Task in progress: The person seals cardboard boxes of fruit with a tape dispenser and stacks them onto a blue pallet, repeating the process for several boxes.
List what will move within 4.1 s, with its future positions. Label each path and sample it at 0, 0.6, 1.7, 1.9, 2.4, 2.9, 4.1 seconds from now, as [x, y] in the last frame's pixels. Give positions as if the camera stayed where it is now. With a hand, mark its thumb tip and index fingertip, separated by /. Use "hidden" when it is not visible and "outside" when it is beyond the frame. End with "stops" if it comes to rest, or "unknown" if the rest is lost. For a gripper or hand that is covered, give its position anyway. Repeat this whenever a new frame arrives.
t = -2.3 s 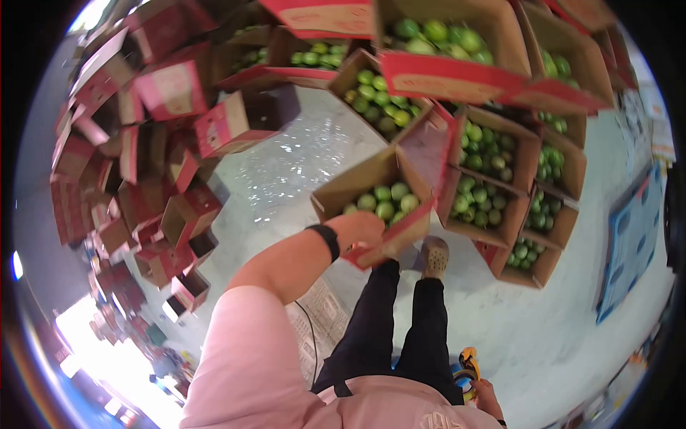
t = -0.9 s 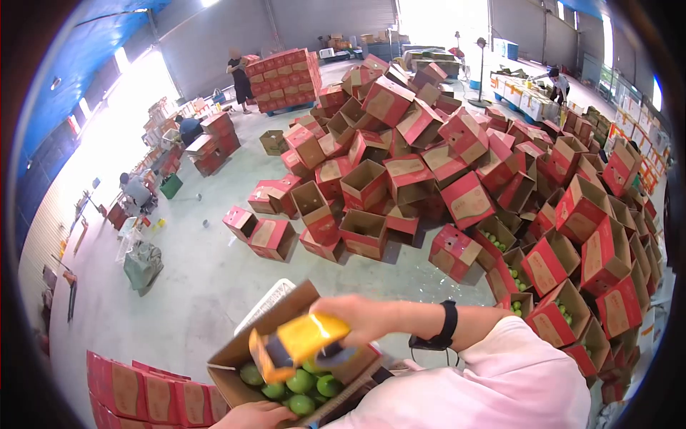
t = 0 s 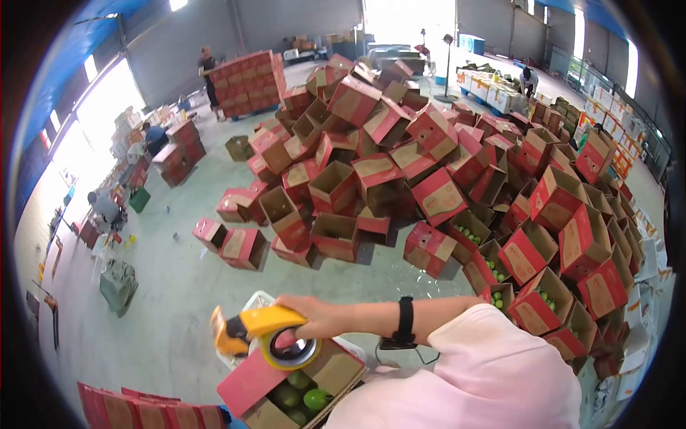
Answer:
yellow tape dispenser: [268, 335] [253, 310] [206, 395] [216, 402] [376, 353] [231, 293] [359, 271]
red cardboard fruit box: [292, 388] [275, 378] [276, 404] [270, 404] [277, 394] [270, 407] [291, 380]
left hand: outside/[292, 427] [218, 382]/[216, 370] [295, 412]/[275, 394] [302, 417]/[271, 400] [285, 417]/[257, 404] outside/[303, 426] outside
right hand: [292, 335]/[274, 313] [287, 325]/[265, 287] [196, 405]/[192, 389] [207, 400]/[194, 386] [393, 351]/[364, 340] [210, 295]/[212, 276] [374, 270]/[357, 280]

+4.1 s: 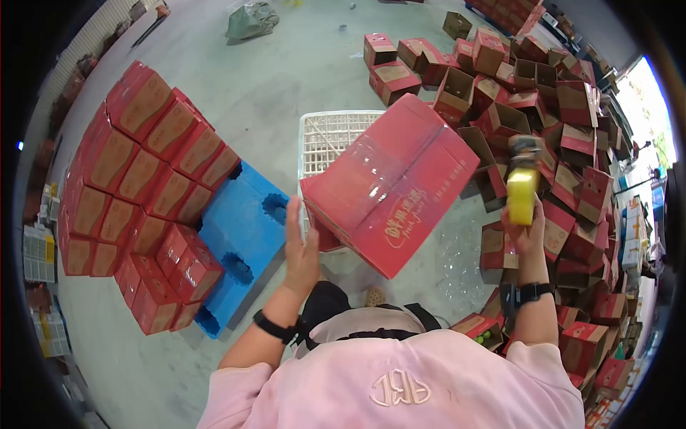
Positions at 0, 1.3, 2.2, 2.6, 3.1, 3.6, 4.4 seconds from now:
yellow tape dispenser: [522, 182] [439, 230] [366, 139] [171, 184] [132, 226] [205, 236] [277, 297]
red cardboard fruit box: [389, 182] [341, 160] [279, 235] [196, 292] [169, 273] [172, 276] [166, 265]
red cardboard fruit box: [326, 236] [372, 217] [330, 192] [205, 229] [147, 246] stops
left hand: [314, 230]/[296, 199] [321, 119]/[333, 130] [225, 237]/[245, 230] [183, 313]/[192, 301] [158, 291]/[169, 289] [162, 291]/[175, 292] [163, 237]/[161, 235]
right hand: [531, 195]/[512, 186] [441, 232]/[419, 225] [360, 149]/[348, 158] [171, 192]/[175, 203] [134, 228]/[139, 232] [207, 239]/[209, 238] [277, 306]/[279, 303]

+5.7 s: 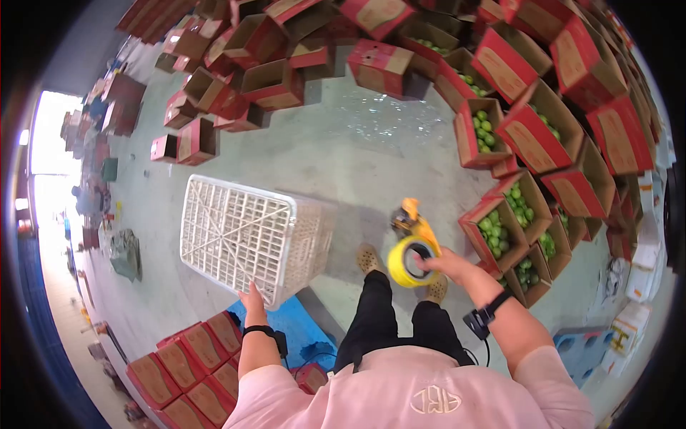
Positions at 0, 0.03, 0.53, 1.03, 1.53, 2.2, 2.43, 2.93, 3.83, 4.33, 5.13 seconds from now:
yellow tape dispenser: [413, 249] [395, 237] [267, 195] [368, 186] [490, 235] [453, 373] [437, 373] [469, 370] [557, 210] [489, 144] [449, 105]
white plastic crate: [254, 238] [254, 238] [244, 237] [296, 193] [366, 130] stops
red cardboard fruit box: [493, 234] [493, 234] [493, 234] [493, 234] [493, 234] [490, 232] [488, 233] [504, 268] [409, 180] [419, 184] [408, 182]
left hand: [250, 282]/[238, 289] [247, 282]/[237, 290] [233, 284]/[236, 285] [265, 249]/[262, 247] [395, 207]/[391, 198] [479, 246]/[483, 237] [479, 246]/[476, 243] [514, 297]/[501, 287] [380, 277]/[373, 260] [427, 225]/[438, 183] [395, 171]/[362, 144]
right hand: [420, 266]/[415, 260] [403, 256]/[399, 250] [271, 200]/[275, 194] [371, 194]/[376, 189] [490, 249]/[486, 244] [451, 379]/[448, 376] [438, 379]/[432, 376] [468, 378]/[464, 375] [557, 235]/[561, 213] [502, 164]/[501, 132] [479, 134]/[467, 100]

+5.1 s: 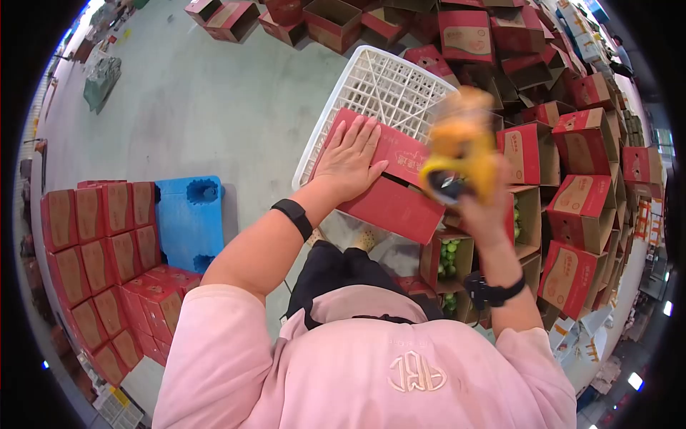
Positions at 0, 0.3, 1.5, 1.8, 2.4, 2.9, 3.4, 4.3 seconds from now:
yellow tape dispenser: [461, 152] [419, 173] [482, 230] [450, 199] [370, 131] [413, 247] [373, 373] [306, 363]
red cardboard fruit box: [384, 177] [376, 175] [381, 176] [386, 169] [390, 203] [394, 190] [381, 202] [381, 202]
red cardboard fruit box: [447, 261] [447, 261] [447, 261] [447, 261] [447, 261] [447, 261] [447, 261] [379, 303]
left hand: [384, 163]/[377, 126] [383, 231]/[379, 174] [376, 228]/[377, 198] [338, 188]/[317, 157] [349, 262]/[370, 215] [351, 252]/[372, 209] [387, 339]/[387, 330] [366, 316]/[365, 313]
right hand: [464, 186]/[476, 159] [433, 198]/[451, 154] [500, 253]/[497, 220] [445, 201]/[448, 186] [340, 117]/[357, 103] [405, 253]/[419, 232] [384, 369]/[384, 369] [301, 372]/[301, 365]

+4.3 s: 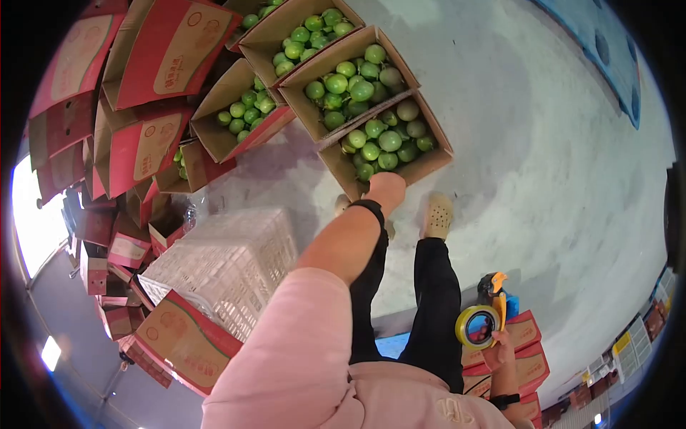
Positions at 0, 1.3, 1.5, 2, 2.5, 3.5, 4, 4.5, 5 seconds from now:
yellow tape dispenser: [483, 315] [101, 418] hidden [101, 398] [108, 402] [120, 410] outside outside [108, 383]
red cardboard fruit box: [386, 145] [146, 391] [145, 394] [149, 376] [157, 393] [156, 374] [154, 360] [153, 374] [160, 361]
left hand: [396, 192]/[393, 193] outside outside outside outside outside outside/[156, 427] outside outside

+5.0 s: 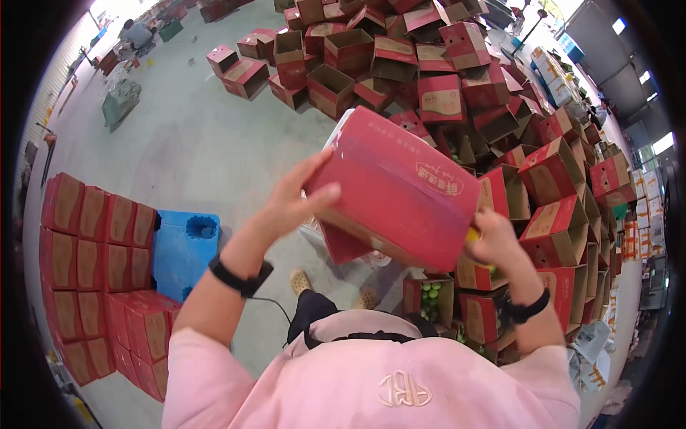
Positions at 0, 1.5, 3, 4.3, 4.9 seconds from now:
yellow tape dispenser: [475, 236] [533, 226] [451, 223] [110, 222] [151, 232]
red cardboard fruit box: [343, 242] [343, 242] [391, 230] [149, 241] [145, 269]
red cardboard fruit box: [394, 191] [406, 214] [323, 205] [149, 294] [169, 266]
left hand: [339, 193]/[332, 150] [318, 184]/[338, 181] [287, 171]/[298, 182] [166, 312]/[167, 303] [172, 291]/[181, 284]
right hand: [464, 235]/[468, 223] [525, 233]/[510, 213] [448, 224]/[436, 217] [112, 224]/[118, 236] [152, 233]/[157, 234]

